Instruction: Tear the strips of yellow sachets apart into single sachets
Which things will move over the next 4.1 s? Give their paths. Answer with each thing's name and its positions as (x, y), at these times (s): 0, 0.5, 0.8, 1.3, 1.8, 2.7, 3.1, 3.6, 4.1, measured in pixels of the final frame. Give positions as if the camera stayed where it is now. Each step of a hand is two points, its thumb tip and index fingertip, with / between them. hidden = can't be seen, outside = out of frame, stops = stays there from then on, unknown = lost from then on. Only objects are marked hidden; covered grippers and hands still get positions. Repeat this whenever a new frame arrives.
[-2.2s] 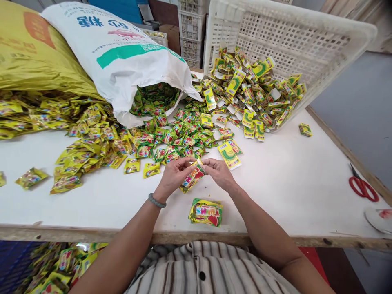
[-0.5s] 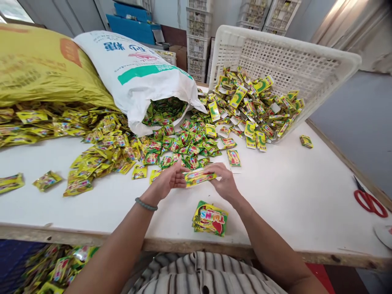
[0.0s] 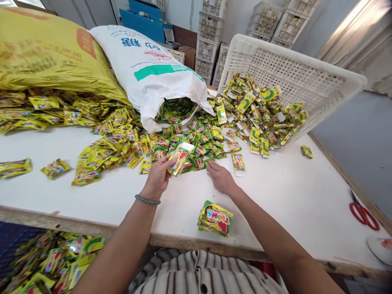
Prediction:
yellow-green Twins candy box: (179, 159) (188, 174) (191, 176) (186, 185) (121, 174) (200, 168) (201, 176) (203, 179) (208, 181)
small green sachet: hidden (209, 161) (212, 167) (201, 170) (134, 156) (206, 158) (212, 166) hidden hidden
small yellow sachet: (162, 174) (162, 174) (162, 174) (162, 174) (167, 173) (227, 168) (223, 177) (215, 175) (221, 174)
left hand: (180, 159)/(178, 156) (193, 171)/(186, 168) (196, 171)/(191, 170) (195, 176)/(194, 171) (132, 163)/(128, 159) (208, 160)/(201, 156) (210, 169)/(203, 164) (212, 173)/(207, 170) (216, 175)/(211, 171)
right hand: (210, 174)/(205, 167) (214, 164)/(208, 159) (210, 164)/(207, 159) (201, 171)/(195, 161) (165, 173)/(157, 169) (226, 170)/(223, 167) (230, 180)/(225, 180) (219, 171)/(220, 170) (227, 169)/(226, 170)

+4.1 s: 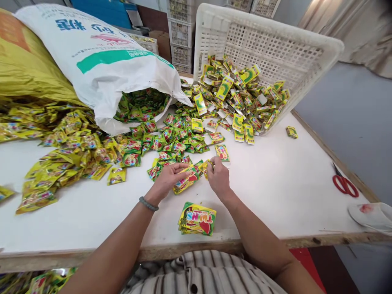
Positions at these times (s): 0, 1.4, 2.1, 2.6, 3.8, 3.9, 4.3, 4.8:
left hand: (194, 172)/(191, 168) (196, 175)/(194, 167) (194, 179)/(193, 170) (195, 174)/(192, 166) (191, 167)/(190, 159) (191, 167)/(191, 160) (193, 170)/(186, 162) (192, 170)/(186, 161)
right hand: (208, 163)/(208, 164) (199, 167)/(200, 169) (199, 175)/(194, 175) (198, 171)/(192, 169) (194, 169)/(196, 160) (193, 170)/(193, 159) (192, 173)/(191, 168) (194, 170)/(192, 166)

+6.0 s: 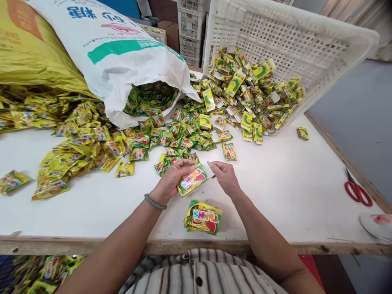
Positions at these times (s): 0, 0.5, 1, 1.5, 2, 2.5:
yellow-green Twins candy box: (192, 180) (194, 180) (193, 179) (194, 177) (189, 178) (209, 224)
stack of Twins candy boxes: (203, 219) (203, 219) (203, 219) (203, 219) (203, 219) (205, 232)
left hand: (198, 168)/(193, 164) (200, 170)/(196, 162) (199, 168)/(194, 163) (199, 165)/(192, 159) (196, 163)/(188, 158) (220, 233)/(219, 205)
right hand: (207, 164)/(203, 169) (204, 168)/(202, 167) (206, 167)/(201, 166) (204, 168)/(198, 161) (197, 173)/(194, 163) (225, 154)/(218, 156)

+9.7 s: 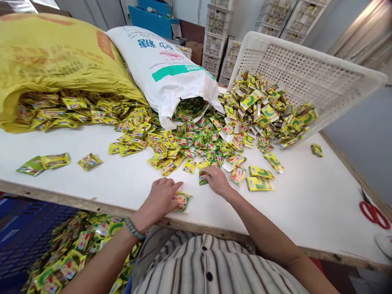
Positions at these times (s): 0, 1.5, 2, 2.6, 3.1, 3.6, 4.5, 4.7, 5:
yellow-green Twins candy box: (180, 201) (172, 194) (175, 193) (179, 198) (183, 196) (185, 196) (191, 184) (203, 181) (210, 179)
small green sachet: (204, 177) (187, 177) (184, 177) (192, 182) (198, 178) (198, 181) (203, 171) hidden hidden
small yellow sachet: hidden hidden hidden hidden hidden hidden (215, 164) (222, 166) (226, 167)
left hand: (179, 202)/(183, 186) (177, 184)/(174, 180) (180, 182)/(175, 180) (186, 187)/(183, 183) (189, 185)/(186, 182) (192, 186)/(188, 182) (199, 175)/(194, 171) (212, 173)/(206, 168) (221, 174)/(216, 167)
right hand: (202, 176)/(198, 174) (193, 171)/(188, 168) (211, 167)/(203, 161) (195, 177)/(197, 177) (198, 174)/(202, 175) (196, 178)/(201, 180) (215, 166)/(215, 166) (219, 169)/(219, 170) (225, 167)/(225, 169)

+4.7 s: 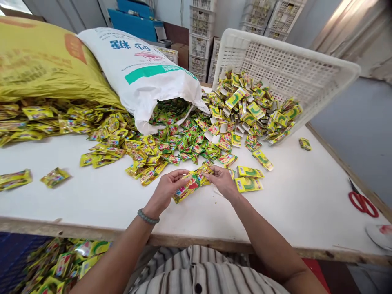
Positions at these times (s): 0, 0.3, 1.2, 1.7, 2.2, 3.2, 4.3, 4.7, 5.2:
yellow-green Twins candy box: (186, 188) (196, 184) (195, 185) (191, 185) (194, 185) (192, 187) (192, 191) (200, 185) (194, 187)
left hand: (192, 179)/(189, 173) (203, 179)/(200, 171) (202, 178)/(198, 171) (197, 173)/(191, 166) (200, 177)/(197, 168) (197, 175)/(194, 168) (197, 177)/(190, 171) (202, 179)/(197, 175) (198, 177)/(195, 172)
right hand: (202, 173)/(204, 174) (209, 171)/(210, 172) (207, 172)/(204, 176) (198, 176)/(197, 180) (202, 176)/(199, 176) (201, 176)/(195, 174) (200, 176)/(195, 175) (208, 170)/(204, 170) (200, 176)/(198, 173)

